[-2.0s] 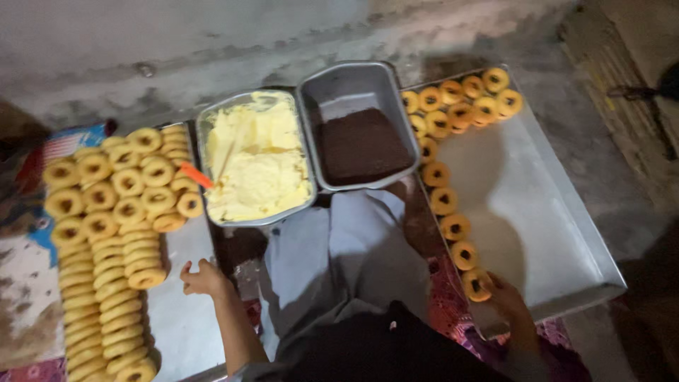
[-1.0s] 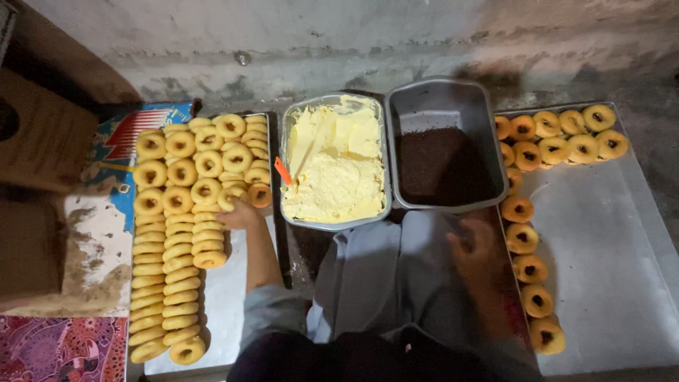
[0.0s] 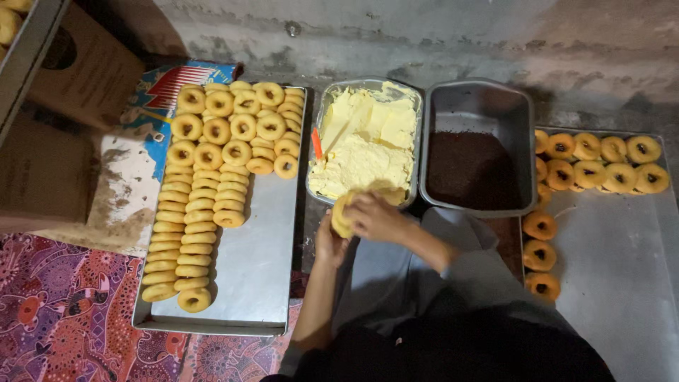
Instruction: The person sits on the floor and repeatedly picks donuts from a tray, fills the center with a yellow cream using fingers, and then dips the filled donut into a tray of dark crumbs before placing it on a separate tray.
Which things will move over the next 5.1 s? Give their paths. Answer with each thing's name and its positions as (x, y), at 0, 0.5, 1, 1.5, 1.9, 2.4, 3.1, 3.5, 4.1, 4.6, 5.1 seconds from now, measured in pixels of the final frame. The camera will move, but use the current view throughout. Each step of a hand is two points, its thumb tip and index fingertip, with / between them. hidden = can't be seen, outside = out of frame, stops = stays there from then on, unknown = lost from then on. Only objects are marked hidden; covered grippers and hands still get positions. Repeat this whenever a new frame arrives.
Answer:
golden ring donut: (346, 213) (347, 196) (358, 182) (403, 203) (484, 182) (493, 176) (578, 238) outside outside hidden hidden
golden ring donut: (339, 226) (336, 219) (341, 220) (371, 214) (437, 185) (452, 173) (575, 247) outside hidden hidden hidden
golden ring donut: (194, 299) (194, 299) (194, 299) (194, 299) (194, 299) hidden hidden hidden (193, 298) (195, 287) (380, 235)
golden ring donut: (191, 283) (191, 283) (191, 283) (191, 283) (191, 283) (191, 283) (191, 283) (191, 283) (191, 283) (193, 279) (351, 244)
left hand: (327, 212)/(342, 207) (318, 215)/(334, 206) (321, 216)/(337, 209) (354, 211)/(367, 204) (432, 184)/(436, 191) (440, 168)/(450, 170) (460, 184)/(446, 154) (348, 206)/(332, 191) (213, 268)/(174, 295) (195, 271)/(181, 298) (346, 242)/(342, 235)
right hand: (350, 223)/(345, 215) (351, 217)/(345, 207) (360, 202)/(354, 195) (403, 221)/(397, 209) (474, 183)/(473, 180) (491, 190)/(497, 177) (605, 256)/(586, 238) (605, 377)/(599, 362) outside/(576, 373) (528, 280)/(543, 265) (377, 230)/(376, 220)

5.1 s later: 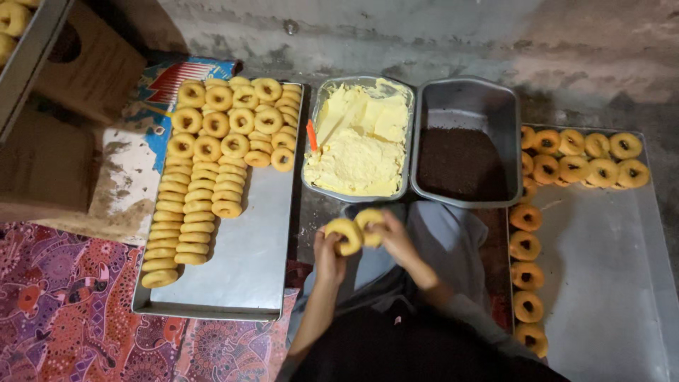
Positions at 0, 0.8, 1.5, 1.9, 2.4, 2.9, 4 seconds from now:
golden ring donut: (370, 226) (332, 196) (341, 194) (372, 199) (461, 154) (485, 170) (557, 196)
golden ring donut: (343, 236) (326, 211) (337, 214) (362, 217) (416, 197) (444, 151) (553, 203)
left hand: (337, 234)/(334, 226) (312, 203)/(328, 194) (319, 205)/(337, 197) (346, 207)/(362, 202) (400, 193)/(410, 194) (440, 151)/(437, 140) (394, 213)/(393, 209)
right hand: (368, 222)/(367, 213) (346, 211)/(335, 201) (351, 206)/(342, 196) (380, 212)/(372, 203) (460, 164)/(459, 156) (500, 179)/(495, 168) (565, 192)/(565, 194)

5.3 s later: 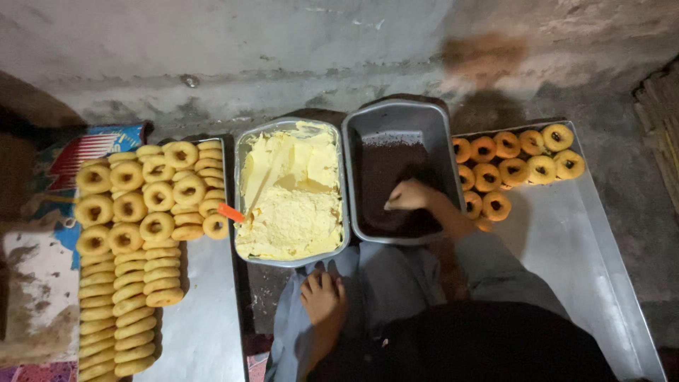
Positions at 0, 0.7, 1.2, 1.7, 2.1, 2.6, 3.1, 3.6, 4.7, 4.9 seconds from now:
golden ring donut: (164, 297) (164, 297) (160, 285) (204, 288) (315, 273) (281, 234) (288, 231) (295, 225) (418, 194) (419, 195)
golden ring donut: (162, 285) (162, 285) (162, 285) (203, 297) (298, 301) (278, 285) (277, 273) (280, 268) (391, 198) (393, 198)
left hand: (339, 279)/(328, 276) (282, 286)/(280, 281) (181, 263)/(148, 267) (201, 287)/(184, 293) (278, 288)/(285, 284) (257, 281)/(274, 271) (257, 273)/(274, 259) (267, 271)/(277, 256) (392, 202)/(384, 192) (392, 198)/(391, 193)
right hand: (388, 207)/(391, 202) (395, 240)/(403, 221) (395, 246)/(401, 237) (328, 293)/(331, 269) (313, 281)/(314, 259) (286, 243)/(278, 232) (289, 240)/(283, 230) (297, 235)/(291, 224) (432, 192)/(430, 185) (436, 195)/(429, 187)

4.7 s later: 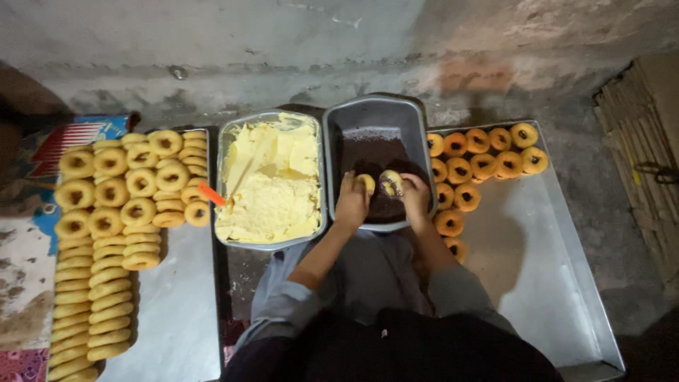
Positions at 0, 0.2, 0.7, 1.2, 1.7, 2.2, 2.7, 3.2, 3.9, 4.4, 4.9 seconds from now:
golden ring donut: (392, 184) (393, 185) (371, 176) (489, 213) (464, 221) stops
golden ring donut: (365, 186) (368, 187) (371, 187) (489, 220) hidden hidden hidden hidden hidden hidden hidden
golden ring donut: (141, 261) (141, 261) (141, 261) (141, 261) (141, 261) (147, 261) (265, 256) (266, 220) (257, 231) (259, 240) (248, 254)
golden ring donut: (141, 249) (141, 249) (141, 249) (141, 249) (141, 249) (146, 268) (249, 276) (257, 268) (260, 255) (258, 258) (255, 259)
left hand: (366, 191)/(359, 181) (367, 188)/(366, 183) (356, 185)/(365, 177) (281, 216)/(285, 208) (151, 298)/(122, 318) (143, 249)/(127, 267) (250, 271)/(238, 269) (241, 262)/(242, 258) (244, 258)/(256, 243) stops
right hand: (405, 182)/(403, 175) (409, 184)/(403, 177) (385, 179)/(394, 163) (494, 216)/(494, 216) (468, 220)/(475, 221) (417, 212)/(427, 205) (273, 260)/(276, 244) (271, 234)/(261, 223) (261, 250)/(256, 244) (257, 257)/(256, 245) (257, 267)/(251, 260)

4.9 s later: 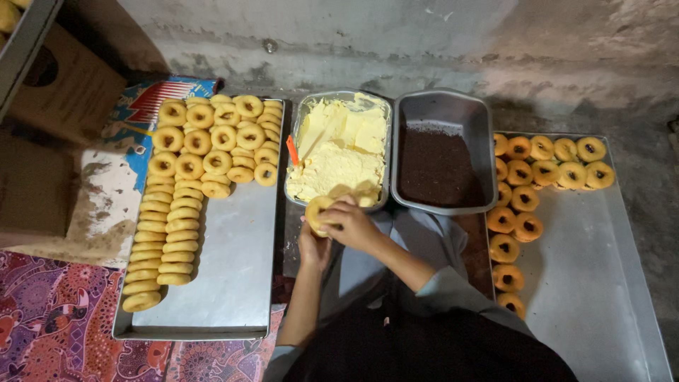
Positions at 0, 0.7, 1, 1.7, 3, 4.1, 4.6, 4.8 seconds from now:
golden ring donut: (321, 212) (366, 195) (446, 190) (435, 171) (533, 258) stops
golden ring donut: (317, 224) (351, 216) (409, 191) (426, 181) hidden hidden hidden hidden
golden ring donut: (174, 279) (174, 279) (174, 279) (174, 279) (174, 279) (306, 246) (333, 235) (334, 186)
golden ring donut: (176, 268) (176, 268) (176, 268) (176, 268) (176, 268) (299, 255) (331, 245) (318, 240)
left hand: (304, 217)/(318, 208) (340, 214)/(350, 208) (405, 190)/(411, 191) (418, 181)/(428, 176) (222, 281)/(226, 277) (308, 250)/(284, 246) (316, 231)/(330, 227) (296, 232)/(313, 229)
right hand: (324, 228)/(321, 220) (367, 211)/(367, 200) (445, 190)/(445, 183) (441, 183)/(443, 169) (533, 252)/(561, 260) (371, 249)/(371, 236) (332, 251)/(330, 230) (329, 206)/(326, 192)

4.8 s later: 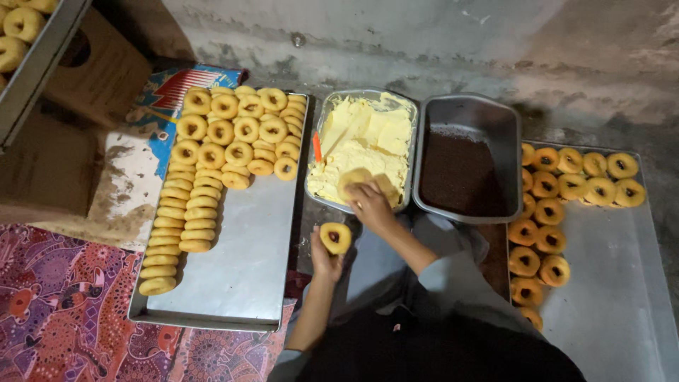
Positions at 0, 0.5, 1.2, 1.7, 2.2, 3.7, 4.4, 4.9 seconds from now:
golden ring donut: (355, 185) (352, 191) (351, 194) (395, 215) (481, 188) (576, 307) (570, 292) (565, 297)
golden ring donut: (335, 238) (334, 223) (331, 219) (383, 227) (446, 177) (568, 315) hidden hidden
golden ring donut: (195, 245) (195, 245) (195, 245) (195, 245) (195, 245) (195, 245) (199, 245) (266, 233)
golden ring donut: (197, 235) (197, 235) (197, 235) (197, 235) (197, 235) (197, 235) (202, 235) (262, 240)
left hand: (314, 228)/(330, 226) (313, 218)/(326, 212) (319, 220)/(329, 208) (376, 221)/(388, 216) (446, 187)/(441, 178) (322, 207)/(315, 203) (206, 219)/(175, 232) (265, 229)/(251, 239)
right hand: (349, 204)/(347, 190) (350, 208)/(347, 197) (350, 208)/(345, 197) (402, 226)/(403, 215) (494, 187)/(488, 182) (569, 308)/(575, 303) (565, 273)/(592, 276) (395, 239)/(400, 226)

